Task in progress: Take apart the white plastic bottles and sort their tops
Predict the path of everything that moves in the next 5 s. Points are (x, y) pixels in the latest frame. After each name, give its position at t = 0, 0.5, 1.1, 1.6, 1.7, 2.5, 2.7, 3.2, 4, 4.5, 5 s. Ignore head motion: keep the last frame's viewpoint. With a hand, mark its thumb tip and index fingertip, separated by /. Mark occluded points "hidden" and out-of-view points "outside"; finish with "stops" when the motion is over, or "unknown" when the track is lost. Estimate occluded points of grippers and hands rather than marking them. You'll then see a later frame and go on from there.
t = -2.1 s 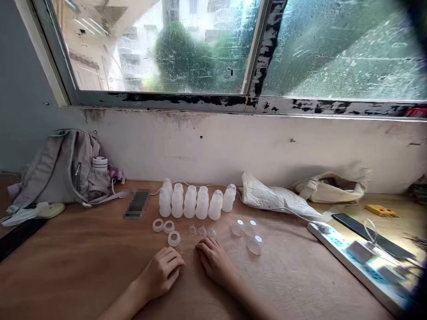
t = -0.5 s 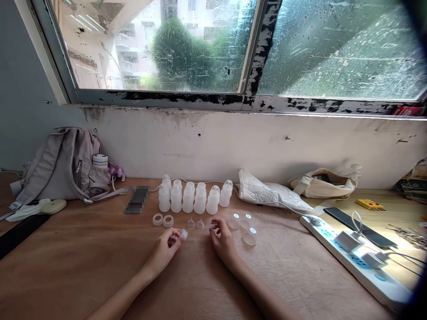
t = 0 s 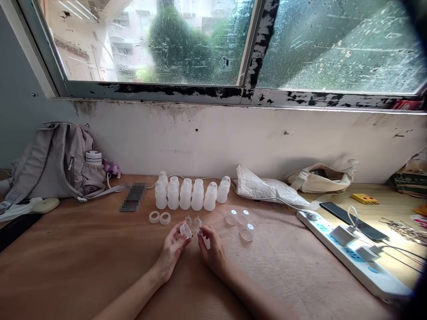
white plastic screw ring: (186, 231) (187, 238) (189, 236) (189, 244) (189, 244) (187, 240) (187, 244) (188, 243) (188, 248) (188, 250) (187, 244)
clear silicone nipple: (203, 238) (201, 246) (190, 236) (189, 243) (189, 243) (188, 238) (188, 242) (188, 241) (188, 246) (188, 248) (187, 243)
left hand: (185, 234)/(186, 223) (192, 246)/(186, 231) (193, 246)/(188, 231) (189, 239)/(190, 239) (188, 240)/(188, 240) (184, 239)/(187, 234) (187, 240)/(188, 242) (187, 239)/(188, 240) (187, 242)/(185, 246) (187, 246)/(184, 249) (187, 239)/(185, 241)
right hand: (202, 236)/(198, 229) (199, 246)/(195, 235) (194, 235)/(190, 233) (190, 240)/(188, 238) (189, 240)/(188, 239) (190, 240)/(190, 237) (191, 240)/(188, 238) (190, 240)/(188, 236) (189, 242)/(187, 244) (189, 244)/(187, 248) (190, 240)/(188, 239)

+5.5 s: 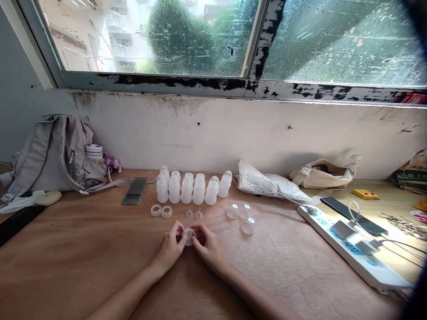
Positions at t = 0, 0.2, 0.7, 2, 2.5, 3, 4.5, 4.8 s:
white plastic screw ring: (189, 236) (190, 236) (189, 234) (191, 232) (191, 235) (191, 235) (198, 223) (197, 225)
clear silicone nipple: (189, 236) (190, 236) (189, 228) (196, 231) (196, 233) (197, 233) (203, 221) (203, 223)
white plastic bottle: (175, 178) (175, 178) (175, 178) (175, 178) (174, 178) (183, 162) (183, 234) (182, 234)
left hand: (188, 233)/(186, 234) (190, 239)/(189, 233) (188, 235)/(187, 231) (183, 170)/(184, 167) (182, 179)/(176, 173) (185, 161)/(181, 156) (189, 243)/(186, 225) (187, 242)/(186, 224)
right hand: (193, 236)/(190, 231) (193, 237)/(192, 235) (191, 236)/(192, 234) (199, 225)/(200, 228) (199, 226)/(200, 229) (199, 227)/(200, 229) (205, 217)/(204, 217) (205, 219)/(204, 219)

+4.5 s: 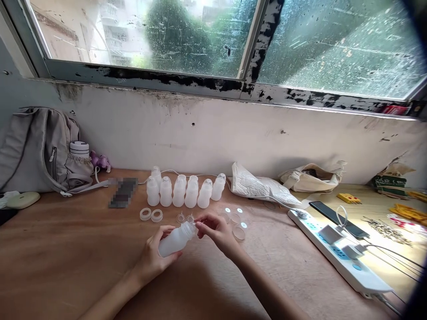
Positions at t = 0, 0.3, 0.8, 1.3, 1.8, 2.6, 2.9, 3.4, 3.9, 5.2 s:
white plastic screw ring: (189, 229) (188, 231) (188, 233) (189, 237) (189, 236) (189, 234) (196, 239) (199, 236) (190, 232) (188, 250)
clear silicone nipple: (195, 227) (194, 229) (194, 231) (195, 234) (195, 233) (194, 228) (201, 233) (203, 233) (197, 230) (196, 249)
white plastic bottle: (173, 241) (172, 241) (172, 242) (173, 245) (174, 244) (176, 256) (183, 269) (188, 250) (179, 239) (171, 254)
clear plastic bottle cap: (240, 232) (240, 232) (240, 232) (240, 232) (240, 232) (240, 232) (240, 232) (240, 232) (240, 232) (198, 249)
left hand: (179, 251)/(176, 231) (177, 250)/(176, 229) (177, 253)/(179, 230) (179, 257)/(181, 233) (180, 255)/(181, 234) (182, 250)/(188, 248) (187, 261)/(196, 264) (194, 261)/(194, 239) (179, 247)/(180, 228) (175, 265)/(176, 241)
right hand: (197, 223)/(196, 223) (197, 225)/(195, 225) (198, 226)/(196, 227) (196, 225)/(205, 237) (197, 229)/(196, 230) (193, 236)/(184, 224) (191, 243)/(183, 227) (188, 231)/(192, 232) (197, 232)/(196, 224) (202, 245)/(202, 245)

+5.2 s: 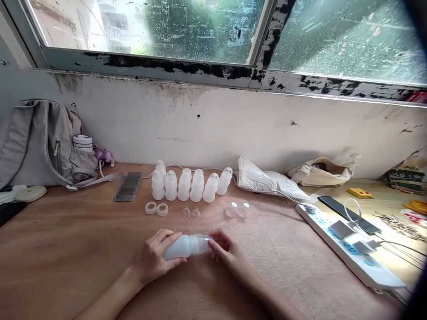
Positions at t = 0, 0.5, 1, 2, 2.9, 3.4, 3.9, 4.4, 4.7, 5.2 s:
white plastic screw ring: (195, 244) (197, 250) (204, 268) (204, 202) hidden hidden hidden hidden hidden hidden
clear silicone nipple: (203, 244) (204, 249) (212, 268) (212, 198) hidden hidden hidden hidden hidden hidden
white plastic bottle: (177, 248) (179, 253) (183, 273) (186, 210) (172, 172) stops
clear plastic bottle cap: (205, 244) (206, 248) (213, 268) (213, 198) hidden hidden hidden hidden hidden hidden
white plastic bottle: (198, 177) (198, 177) (198, 177) (198, 177) (198, 177) (198, 177) (198, 177) (199, 174) (199, 172) (205, 160)
left hand: (182, 259)/(182, 235) (183, 265)/(184, 239) (188, 286)/(190, 254) (172, 227)/(165, 204) (151, 158)/(154, 161) (160, 157)/(160, 160) (163, 160)/(162, 163) (160, 157)/(159, 161) (144, 154)/(146, 155) (158, 199)/(161, 196)
right hand: (209, 240)/(208, 239) (209, 239)/(211, 250) (217, 249)/(210, 268) (211, 198)/(210, 194) (169, 167)/(171, 163) (184, 159)/(187, 156) (198, 170)/(197, 168) unknown

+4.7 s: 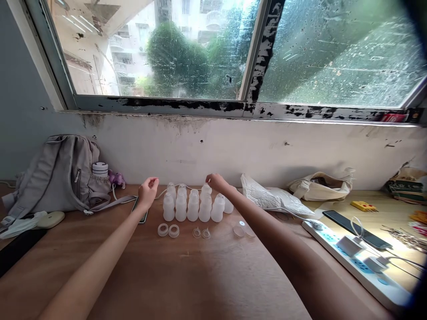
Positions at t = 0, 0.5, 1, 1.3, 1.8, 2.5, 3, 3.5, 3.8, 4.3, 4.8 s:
white plastic screw ring: (173, 231) (173, 231) (174, 232) (180, 231) (194, 236) (194, 236) (196, 239) (196, 239) (199, 238) (198, 239) (199, 243)
clear silicone nipple: (206, 233) (206, 233) (206, 233) (206, 233) (207, 233) (204, 237) (199, 237) (197, 238) (199, 237) (198, 237) (199, 242)
white plastic bottle: (206, 192) (211, 182) (206, 196) stops
left hand: (157, 179)/(159, 179) (172, 221)/(174, 218) (180, 236)/(180, 224) (184, 234)/(184, 224) (198, 240)/(197, 228) (198, 242)/(196, 229) (199, 245)/(199, 232) (199, 244)/(195, 234) (199, 248)/(197, 242) (199, 240)/(198, 236) (201, 244)/(199, 243)
right hand: (207, 183)/(206, 182) (219, 172)/(213, 171) (204, 190)/(205, 188) (210, 182)/(207, 181) (208, 236)/(205, 229) (207, 236)/(201, 228) (201, 237)/(200, 231) (203, 233)/(203, 232) (200, 239)/(199, 234) (201, 239)/(199, 233) (203, 243)/(202, 242)

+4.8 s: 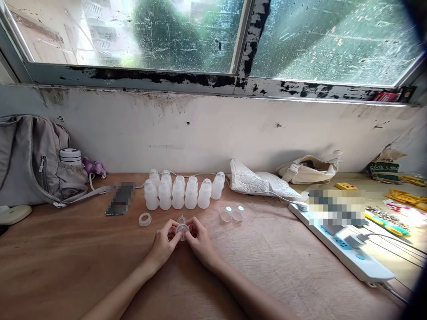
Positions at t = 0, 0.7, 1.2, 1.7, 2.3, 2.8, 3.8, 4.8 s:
right hand: (186, 230)/(185, 230) (184, 229)/(185, 232) (184, 230)/(185, 233) (183, 232)/(184, 228) (184, 232)/(183, 232) (188, 224)/(187, 219) (188, 224)/(188, 226) (189, 184)/(190, 177)

